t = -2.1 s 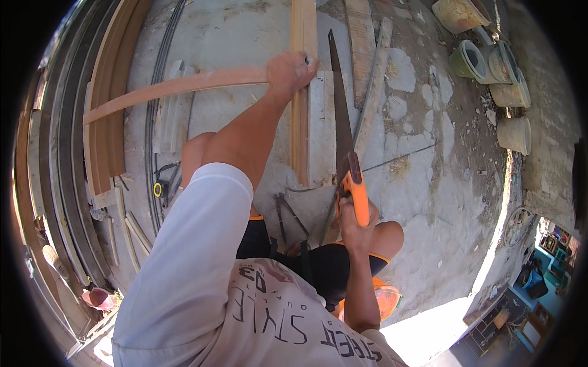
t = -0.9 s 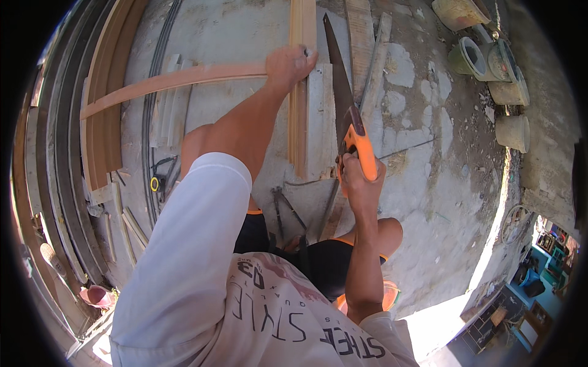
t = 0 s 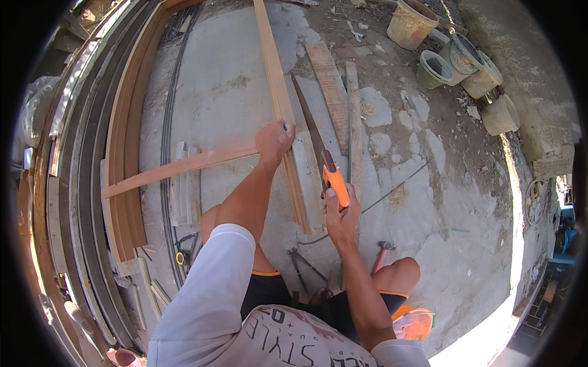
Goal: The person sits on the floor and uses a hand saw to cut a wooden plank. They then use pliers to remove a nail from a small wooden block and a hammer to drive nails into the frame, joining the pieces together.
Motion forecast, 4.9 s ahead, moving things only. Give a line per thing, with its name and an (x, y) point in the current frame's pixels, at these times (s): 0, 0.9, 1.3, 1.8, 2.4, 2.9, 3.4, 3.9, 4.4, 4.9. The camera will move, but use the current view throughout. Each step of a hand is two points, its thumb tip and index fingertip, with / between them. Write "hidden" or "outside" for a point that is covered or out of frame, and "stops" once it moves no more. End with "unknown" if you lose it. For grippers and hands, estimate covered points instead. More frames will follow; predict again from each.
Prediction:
hand saw with orange handle: (321, 151) (322, 152) (347, 217) (329, 180) (331, 197) (324, 169) (324, 158) (326, 155) (333, 188) (342, 222)
left hand: (289, 126)/(283, 130) (300, 144)/(287, 157) (304, 143)/(291, 154) (295, 144)/(283, 156) stops
right hand: (331, 188)/(329, 192) (338, 167)/(332, 184) (370, 254)/(362, 269) (344, 219)/(339, 227) (347, 242)/(342, 243) (340, 206)/(337, 217) (339, 196)/(335, 203) (344, 190)/(340, 204) (357, 236)/(350, 237) (359, 268)/(354, 259)

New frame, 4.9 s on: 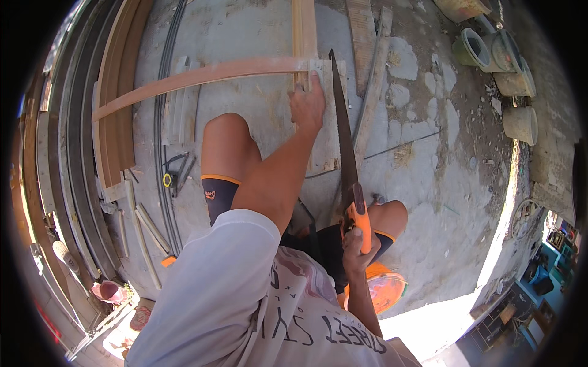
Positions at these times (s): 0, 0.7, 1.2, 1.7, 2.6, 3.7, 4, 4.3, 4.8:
hand saw with orange handle: (348, 165) (347, 91) (347, 124) (346, 169) (343, 162) (343, 150) (346, 123) (343, 179) (343, 152)
right hand: (356, 220)/(352, 208) (357, 136)/(350, 151) (360, 181)/(352, 181) (356, 228)/(351, 216) (347, 219)/(344, 215) (347, 209)/(343, 206) (353, 181)/(346, 184) (348, 235)/(345, 224) (346, 212)/(342, 207)

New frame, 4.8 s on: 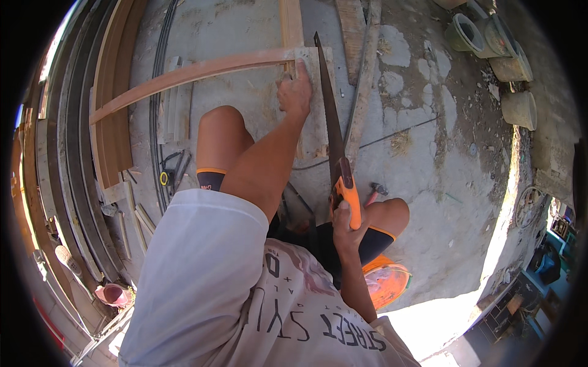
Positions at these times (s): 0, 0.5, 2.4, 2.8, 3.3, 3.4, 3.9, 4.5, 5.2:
hand saw with orange handle: (334, 139) (331, 111) (337, 188) (335, 137) (332, 105) (339, 161) (333, 133) (338, 180) (340, 184)
right hand: (340, 200)/(337, 196) (342, 165)/(335, 169) (330, 234)/(338, 225) (338, 201)/(339, 196) (334, 160)/(335, 164) (341, 222)/(342, 217) (338, 194)/(338, 190) (339, 238)/(341, 229) (342, 239)/(343, 229)

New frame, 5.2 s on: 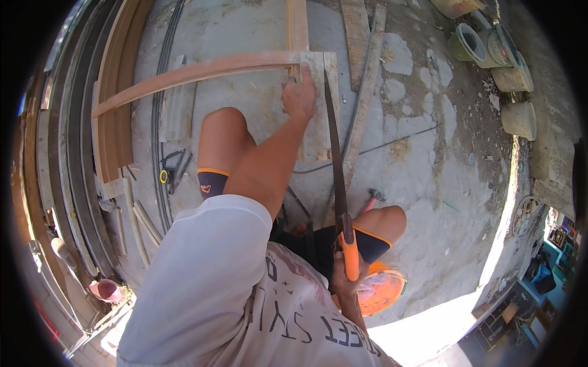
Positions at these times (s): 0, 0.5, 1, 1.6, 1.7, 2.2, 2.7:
hand saw with orange handle: (339, 188) (339, 198) (341, 191) (341, 193) (339, 159) (341, 180) (341, 196)
right hand: (339, 242)/(341, 233) (339, 255)/(342, 241) (341, 253)/(343, 243) (344, 252)/(347, 237) (343, 216)/(342, 207) (344, 234)/(345, 221) (343, 250)/(343, 246)

